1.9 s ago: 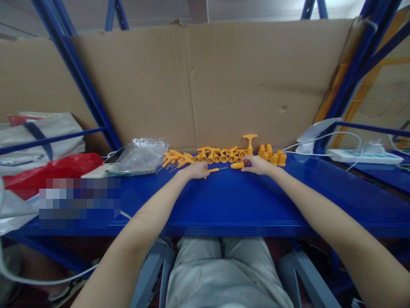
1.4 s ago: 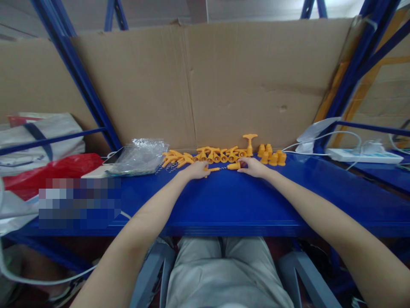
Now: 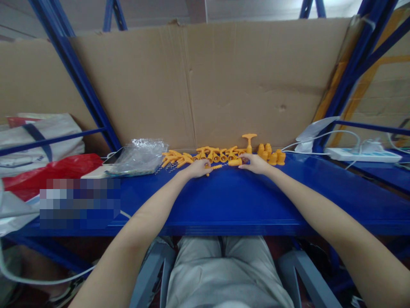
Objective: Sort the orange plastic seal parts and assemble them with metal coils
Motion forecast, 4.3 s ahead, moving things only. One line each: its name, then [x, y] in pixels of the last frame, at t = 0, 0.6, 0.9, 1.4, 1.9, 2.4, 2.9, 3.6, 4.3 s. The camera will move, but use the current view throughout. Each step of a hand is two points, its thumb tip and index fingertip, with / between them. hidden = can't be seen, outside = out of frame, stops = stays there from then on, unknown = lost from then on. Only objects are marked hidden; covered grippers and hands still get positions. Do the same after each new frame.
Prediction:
orange T-handle with metal coil: [213, 169] [215, 166] [215, 166] [214, 165] [214, 163] stops
left hand: [212, 169]/[210, 169] [214, 168]/[213, 166] [214, 168]/[213, 166] [214, 167]/[212, 164] [212, 167]/[212, 160] stops
right hand: [238, 166]/[235, 159] [235, 167]/[232, 159] [235, 167]/[232, 159] [234, 166]/[231, 158] [232, 166]/[230, 159] [230, 164]/[233, 164] [231, 152]/[235, 164] stops

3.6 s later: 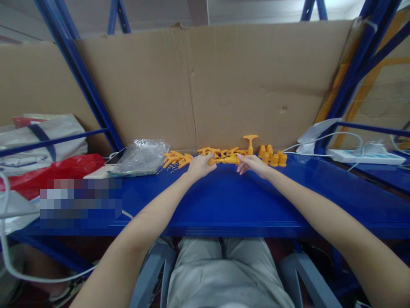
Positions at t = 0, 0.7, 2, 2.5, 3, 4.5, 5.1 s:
orange T-handle with metal coil: [215, 161] [216, 161] [215, 160] [216, 159] [219, 160] [220, 153] [223, 151]
orange plastic sleeve: [233, 160] [233, 159] [232, 159] [233, 158] [235, 157] [238, 150] [240, 149]
left hand: [213, 164]/[213, 160] [213, 164]/[213, 159] [218, 161]/[212, 158] [217, 162]/[215, 149] [187, 164]/[190, 157] [197, 168]/[191, 163] [201, 165]/[199, 161]
right hand: [233, 153]/[238, 164] [233, 152]/[238, 164] [232, 158]/[233, 159] [235, 157]/[236, 157] [237, 155]/[240, 156] [238, 149]/[243, 150] [239, 148]/[245, 148]

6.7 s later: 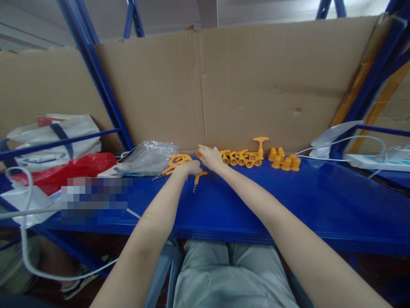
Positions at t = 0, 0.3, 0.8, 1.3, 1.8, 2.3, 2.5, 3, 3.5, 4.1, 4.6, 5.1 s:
orange plastic sleeve: [201, 155] [201, 157] [204, 160] [208, 160] stops
orange T-handle with metal coil: [199, 175] [199, 175] [199, 175] [199, 175] [199, 175] [198, 176] [205, 176] [218, 173] [219, 173] [219, 173] [222, 169] [222, 168]
orange plastic sleeve: [277, 163] [277, 163] [277, 163] [277, 163] [277, 163] [277, 163] [277, 163] [274, 162] [270, 165] [263, 166] [259, 166] [255, 166]
left hand: [205, 174]/[200, 173] [202, 174]/[198, 175] [201, 172]/[199, 172] [196, 167]/[200, 164] [196, 166]/[199, 163] [199, 176]/[202, 172] [199, 177]/[205, 169] [212, 175]/[214, 174] [212, 175]/[214, 174] [214, 174]/[214, 174] [216, 171]/[217, 167] [217, 170]/[217, 166]
right hand: [201, 156]/[198, 151] [204, 155]/[200, 155] [209, 163]/[202, 158] [259, 147]/[254, 142] [279, 158]/[277, 153] [276, 161]/[274, 156] [276, 161]/[273, 156] [276, 160]/[274, 160] [269, 161]/[267, 155] [259, 170]/[261, 167] [257, 170]/[255, 163] [257, 171]/[254, 165]

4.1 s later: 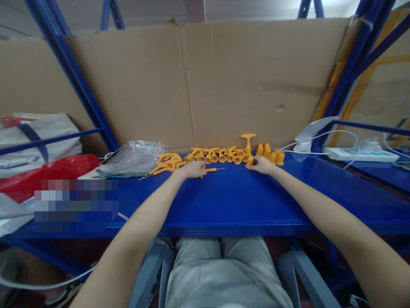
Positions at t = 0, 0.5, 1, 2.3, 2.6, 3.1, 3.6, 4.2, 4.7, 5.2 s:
orange T-handle with metal coil: [208, 170] [210, 167] [211, 165] [213, 162] [213, 161] [214, 161] [213, 160] stops
orange plastic sleeve: [250, 162] [245, 162] [242, 163] [232, 161] [231, 160] [231, 161] [231, 159] stops
left hand: [203, 172]/[204, 171] [205, 169]/[206, 165] [206, 168]/[207, 164] [211, 166]/[213, 161] [212, 164]/[212, 159] [213, 163]/[213, 158] [215, 162]/[212, 158] [215, 160]/[212, 156] stops
right hand: [248, 166]/[249, 163] [245, 166]/[244, 160] [245, 167]/[242, 161] [233, 165]/[230, 156] [231, 162]/[230, 159] [232, 156]/[232, 160] [232, 156]/[237, 163] [232, 160]/[232, 157] [233, 154]/[238, 162] [234, 161]/[232, 152]

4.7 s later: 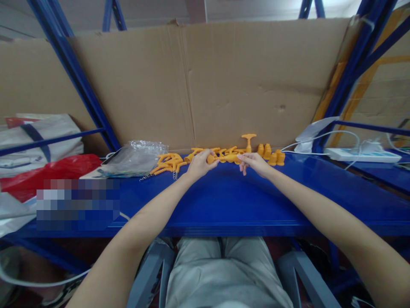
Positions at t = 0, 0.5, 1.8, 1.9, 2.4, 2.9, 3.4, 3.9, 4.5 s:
right hand: [233, 154]/[239, 162] [234, 161]/[232, 152] [234, 157]/[237, 155] [235, 155]/[235, 155] [226, 154]/[226, 155] [229, 160]/[230, 158] [228, 158]/[229, 157] [231, 158]/[232, 158] [227, 159]/[229, 158]

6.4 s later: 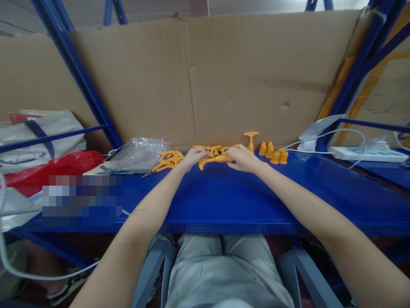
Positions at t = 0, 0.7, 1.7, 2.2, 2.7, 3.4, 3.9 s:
orange T-handle with metal coil: [206, 162] [212, 169] [210, 146] [234, 139] [238, 144] [237, 148] [237, 148]
orange plastic sleeve: [224, 158] [227, 165] [221, 143] [234, 144] [244, 146] [241, 154] [244, 154]
orange T-handle with metal coil: [181, 165] [182, 167] [184, 172] stops
left hand: [210, 152]/[205, 157] [183, 160]/[185, 159] [187, 168]/[185, 163] [186, 167]/[186, 163] [186, 167]/[186, 163] [187, 167]/[186, 164] [186, 164]/[189, 161]
right hand: [226, 161]/[224, 158] [229, 167]/[228, 165] [218, 146]/[215, 141] [238, 144]/[235, 140] [243, 146]/[242, 143] [237, 152]/[236, 147] [265, 142]/[263, 134]

